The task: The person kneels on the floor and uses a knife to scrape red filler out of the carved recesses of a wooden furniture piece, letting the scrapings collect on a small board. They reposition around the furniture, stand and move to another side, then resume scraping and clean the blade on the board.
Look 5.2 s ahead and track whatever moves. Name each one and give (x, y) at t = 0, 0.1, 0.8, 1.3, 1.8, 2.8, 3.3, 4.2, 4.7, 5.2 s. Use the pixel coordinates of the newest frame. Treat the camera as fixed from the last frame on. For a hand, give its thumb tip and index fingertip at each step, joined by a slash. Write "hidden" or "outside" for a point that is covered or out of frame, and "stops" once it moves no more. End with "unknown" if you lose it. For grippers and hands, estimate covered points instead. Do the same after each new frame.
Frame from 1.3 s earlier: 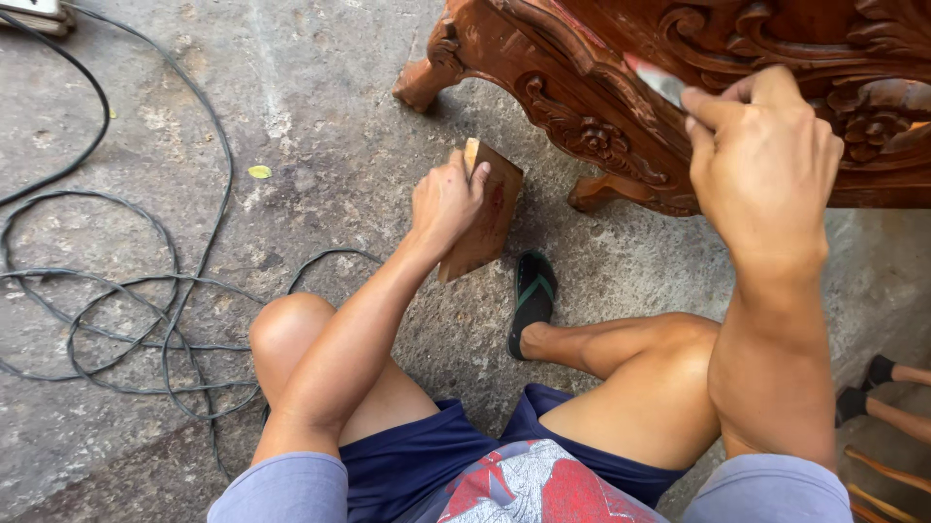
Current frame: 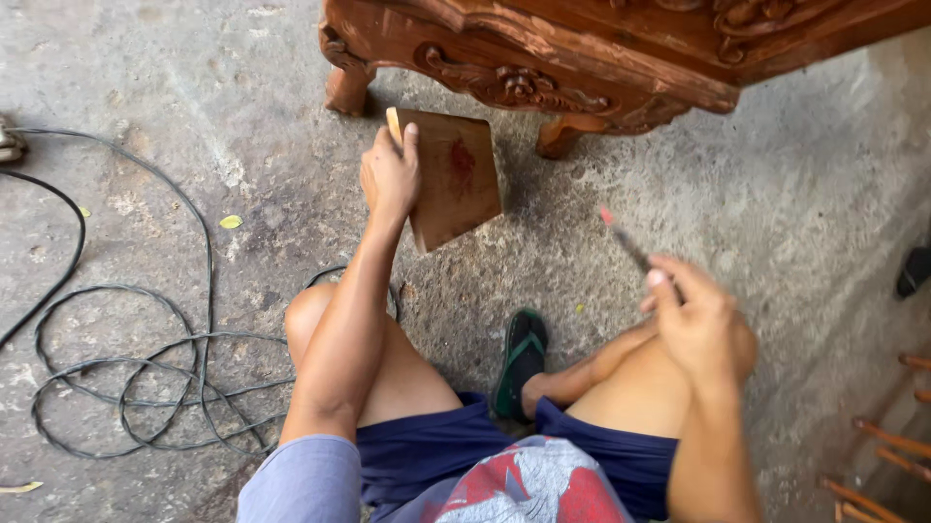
wooden board with red filler: (452, 174) (461, 173) (424, 195) (441, 196) (434, 204) (442, 188) stops
knife with dark handle: (647, 267) (628, 276) (489, 210) (473, 195) (473, 198) (498, 187) (480, 193) (520, 167) (367, 52) (339, 27)
left hand: (415, 126)/(402, 141) (409, 130)/(397, 142) (348, 187)/(353, 195) (395, 223)/(378, 241) (399, 240)/(377, 255) (413, 202)/(364, 221) (420, 108)/(377, 95) (514, 175)/(516, 177) (373, 73)/(361, 36) (341, 43)/(349, 44)
right hand: (654, 272)/(652, 254) (627, 277)/(625, 260) (495, 211)/(491, 203) (471, 196)/(466, 183) (471, 195)/(466, 187) (497, 189)/(491, 177) (475, 193)/(472, 187) (530, 185)/(528, 165) (508, 182)/(502, 151) (500, 193)/(497, 160)

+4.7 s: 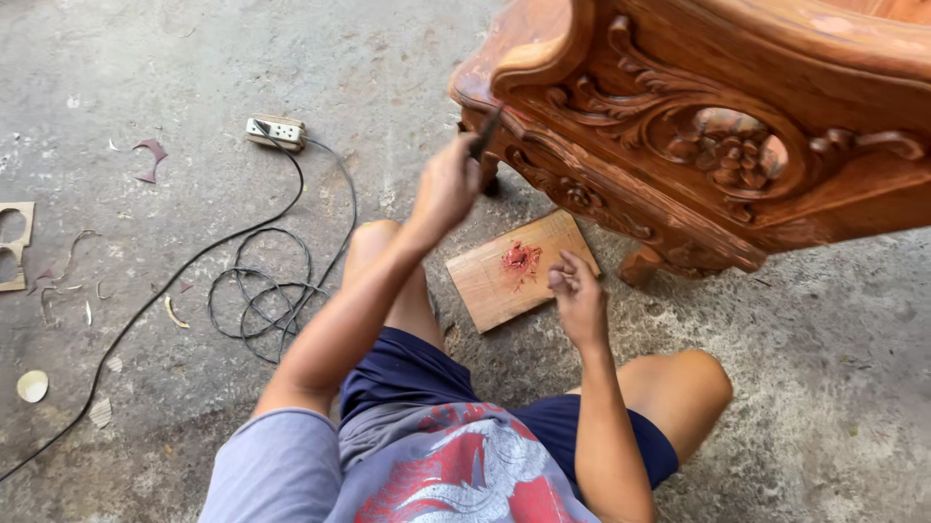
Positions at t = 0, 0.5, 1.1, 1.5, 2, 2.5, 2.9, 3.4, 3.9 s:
knife with dark handle: (474, 150) (465, 132) (463, 132) (489, 144) (473, 129) (494, 145) (494, 142) (485, 138) (542, 216)
left hand: (472, 162)/(475, 140) (461, 140)/(469, 143) (464, 139)/(466, 134) (484, 147)/(485, 141) (473, 133)/(475, 136) (490, 147)/(495, 146) (493, 144)/(498, 140) (488, 139)/(492, 136) (543, 224)/(542, 212)
right hand: (551, 273)/(562, 252) (540, 277)/(553, 255) (537, 273)/(548, 248) (539, 274)/(550, 250) (544, 275)/(556, 250) (544, 273)/(554, 248) (545, 274)/(555, 249) (547, 277)/(558, 251) (568, 265)/(570, 247)

